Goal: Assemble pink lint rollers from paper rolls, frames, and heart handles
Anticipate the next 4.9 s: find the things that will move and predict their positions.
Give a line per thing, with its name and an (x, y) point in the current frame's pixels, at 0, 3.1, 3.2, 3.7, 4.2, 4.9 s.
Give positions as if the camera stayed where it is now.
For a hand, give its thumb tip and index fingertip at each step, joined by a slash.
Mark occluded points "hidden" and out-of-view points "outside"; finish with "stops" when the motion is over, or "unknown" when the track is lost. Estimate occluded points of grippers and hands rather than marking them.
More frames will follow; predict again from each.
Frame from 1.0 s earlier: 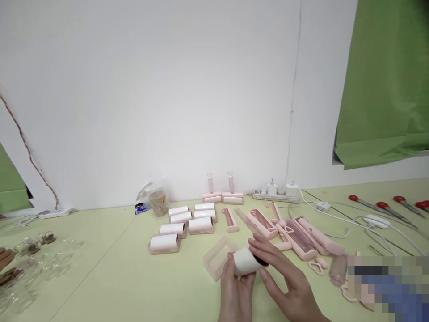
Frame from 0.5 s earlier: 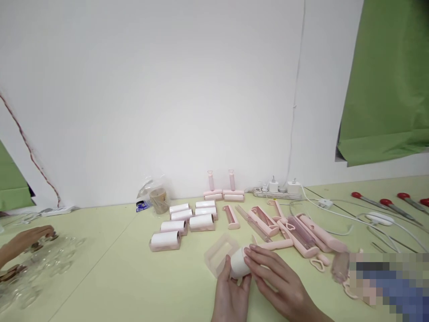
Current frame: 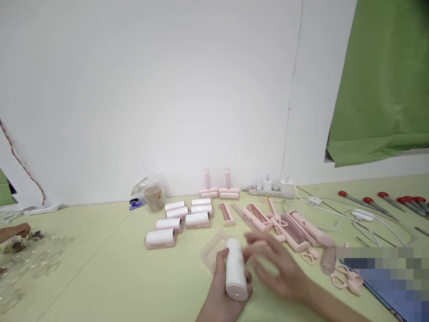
white paper roll: (235, 268) (246, 282) (246, 282) (260, 260) (253, 290) (252, 286)
pink roller frame: hidden (257, 267) (258, 265) (256, 243) (248, 275) (249, 273)
translucent roller cover: (216, 250) (216, 250) (216, 250) (244, 276) (253, 293) (252, 291)
left hand: (230, 246)/(241, 250) (258, 307)/(240, 250) (260, 308)/(240, 249) (231, 289)/(224, 252) (241, 305)/(232, 266) (241, 300)/(231, 267)
right hand: (253, 257)/(241, 250) (257, 287)/(250, 279) (258, 284)/(254, 280) (255, 245)/(246, 233) (252, 261)/(240, 245) (243, 228)/(237, 225)

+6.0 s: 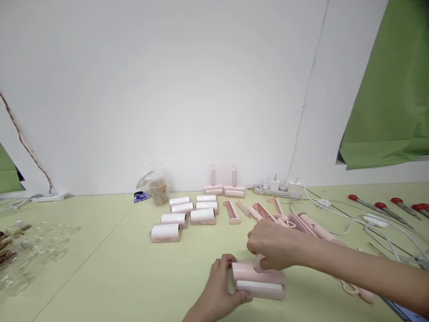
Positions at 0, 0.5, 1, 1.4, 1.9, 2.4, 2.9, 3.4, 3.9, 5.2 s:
translucent pink handle tube: (259, 260) (256, 257) (253, 255) (253, 255) (253, 255) (254, 255) (256, 254) (256, 255) (259, 260) (254, 248)
pink heart handle cap: hidden hidden hidden (339, 267) (322, 250) (268, 217) (254, 227) (257, 232) (258, 235) (254, 223)
left hand: (247, 299)/(237, 265) (260, 311)/(239, 283) (240, 300)/(232, 267) (240, 300)/(232, 266) (242, 275)/(219, 233) (270, 248)/(266, 255) (257, 248)/(261, 262) (240, 230)/(267, 245) (250, 236)/(260, 244) (235, 232)/(237, 224)
right hand: (264, 258)/(269, 262) (259, 271)/(257, 265) (300, 239)/(309, 247) (348, 270)/(325, 264) (313, 247)/(322, 256) (268, 213)/(260, 207) (256, 232)/(251, 228) (252, 236)/(252, 243) (252, 242)/(248, 243) (252, 234)/(249, 233)

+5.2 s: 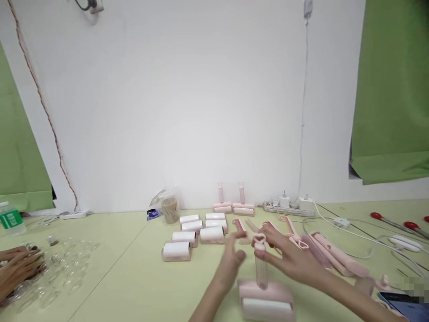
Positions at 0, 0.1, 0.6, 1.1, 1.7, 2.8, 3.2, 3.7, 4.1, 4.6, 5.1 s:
white paper roll: (267, 307) (260, 285) (200, 208) (203, 210) stops
pink roller frame: (265, 292) (259, 270) (201, 203) (203, 206) stops
translucent roller cover: (267, 314) (260, 293) (221, 237) (203, 212) stops
translucent pink handle tube: (261, 267) (256, 248) (203, 196) stops
pink heart handle cap: (259, 241) (255, 222) (203, 187) stops
white paper roll: (176, 250) (176, 250) (177, 250) (174, 249) (281, 270) (259, 281) (260, 286) (258, 288) (247, 280) (250, 282) (236, 278)
translucent roller cover: (176, 258) (176, 258) (176, 257) (173, 257) (263, 271) (227, 254) stops
round pink end cap: hidden hidden hidden hidden hidden (274, 261) (264, 275) (258, 278) (234, 255) (231, 253) (229, 252)
round pink end cap: hidden hidden hidden hidden hidden (249, 251) (249, 251) (249, 251) (253, 265) (260, 288) (244, 306)
left hand: (242, 250)/(245, 242) (220, 242)/(215, 233) (186, 253)/(161, 247) (187, 248)/(158, 242) (276, 298)/(278, 244) (259, 273)/(253, 259) (270, 289)/(257, 265) (262, 291)/(247, 260) (231, 251)/(236, 253) (243, 266)/(255, 269) (231, 250)/(236, 257)
right hand: (258, 252)/(256, 251) (252, 229)/(252, 232) (200, 189)/(201, 185) (203, 203)/(203, 197) (270, 259)/(259, 265) (269, 259)/(266, 254) (265, 284)/(254, 265) (269, 287)/(252, 274) (250, 255)/(251, 258) (265, 306)/(258, 294) (282, 286)/(268, 276)

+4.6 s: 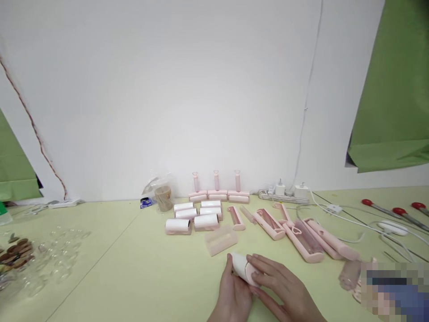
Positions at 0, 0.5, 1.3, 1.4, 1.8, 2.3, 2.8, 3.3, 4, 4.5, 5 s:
white paper roll: (243, 267) (229, 265) (238, 275) (239, 274) (241, 276) (241, 278) (242, 277) (233, 269) (241, 275) (262, 303) (263, 314)
round pink end cap: (253, 274) (236, 290) (243, 301) (243, 301) (246, 303) (246, 305) (248, 306) (243, 293) hidden hidden hidden
pink roller frame: (237, 217) (237, 217) (237, 217) (237, 217) (234, 218) (245, 224) (250, 221) (256, 258) (253, 283) (277, 315) (283, 321)
left hand: (236, 252)/(248, 255) (225, 237)/(230, 244) (228, 242)/(238, 253) (228, 242)/(239, 253) (227, 242)/(241, 255) (227, 245)/(243, 260) (228, 246)/(244, 261) (222, 244)/(231, 248) (260, 273)/(242, 245) outside/(268, 301) outside/(268, 311)
right hand: (258, 290)/(251, 280) (275, 272)/(262, 262) unknown

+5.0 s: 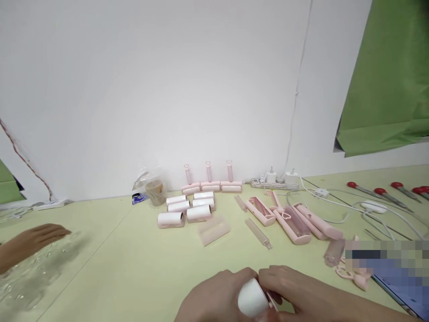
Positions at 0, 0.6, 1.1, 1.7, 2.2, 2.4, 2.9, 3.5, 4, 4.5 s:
white paper roll: (252, 298) (236, 280) (252, 264) (251, 274) (253, 273) (253, 273) (254, 274) (253, 275) (252, 280) (252, 280)
translucent roller cover: (214, 232) (214, 232) (213, 230) (251, 280) (253, 279) (253, 279) (254, 281) (254, 280) (252, 286) (252, 286)
pink roller frame: (269, 304) (250, 280) (255, 251) (251, 262) (252, 261) (252, 261) (251, 263) (251, 263) (252, 270) (252, 270)
translucent pink handle tube: (258, 233) (258, 233) (258, 233) (258, 233) (250, 213) (250, 240) (258, 249) (249, 243) stops
pink heart handle cap: hidden hidden hidden hidden hidden hidden hidden hidden (338, 256) (301, 244)
left hand: outside/(256, 295) (249, 292)/(248, 254) (216, 236)/(199, 217) (247, 291)/(237, 256) (245, 288)/(236, 256) (246, 289)/(236, 256) (247, 290)/(236, 255) (249, 290)/(236, 262) (245, 290)/(216, 230) (266, 240)/(267, 244)
right hand: (278, 314)/(274, 311) (266, 297)/(257, 274) (262, 255)/(255, 240) (258, 264)/(250, 257) (247, 227)/(251, 226) (248, 239)/(253, 238) (262, 258)/(259, 252) (250, 252)/(254, 242) (323, 250)/(325, 258) (300, 245)/(301, 250)

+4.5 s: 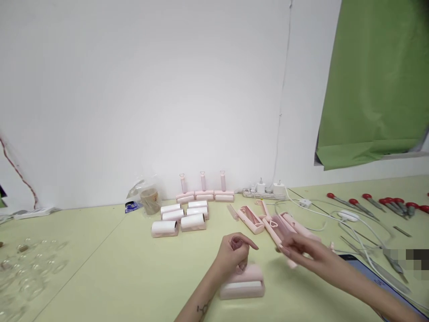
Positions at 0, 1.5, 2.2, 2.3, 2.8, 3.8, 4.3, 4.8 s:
white paper roll: (242, 286) (241, 284) (245, 291) (246, 290) (224, 224) (218, 202) stops
translucent roller cover: (242, 292) (241, 290) (245, 297) (245, 296) (224, 229) (218, 205) stops
pink roller frame: (243, 274) (242, 274) (248, 280) (247, 279) (225, 215) (218, 198) stops
translucent pink handle tube: (240, 253) (241, 257) (241, 260) (241, 261) (228, 201) (217, 187) stops
pink heart handle cap: (284, 248) (238, 233) (236, 235) (238, 236) (230, 184) (216, 176) stops
white paper roll: (164, 227) (164, 227) (164, 227) (164, 227) (167, 229) (217, 244) (244, 256) (244, 256)
translucent roller cover: (165, 233) (165, 233) (165, 233) (165, 233) (167, 235) (209, 250) (220, 249) (229, 253)
left hand: (254, 246)/(256, 250) (237, 234)/(244, 247) (225, 231)/(237, 261) (226, 232)/(237, 261) (181, 224)/(164, 219) (214, 268)/(207, 216) (220, 263)/(226, 229) (236, 278)/(245, 239)
right hand: (284, 250)/(285, 255) (231, 236)/(224, 244) (233, 242)/(223, 235) (234, 243)/(224, 234) (225, 190)/(223, 186) (231, 238)/(216, 246) (243, 243)/(227, 244) unknown

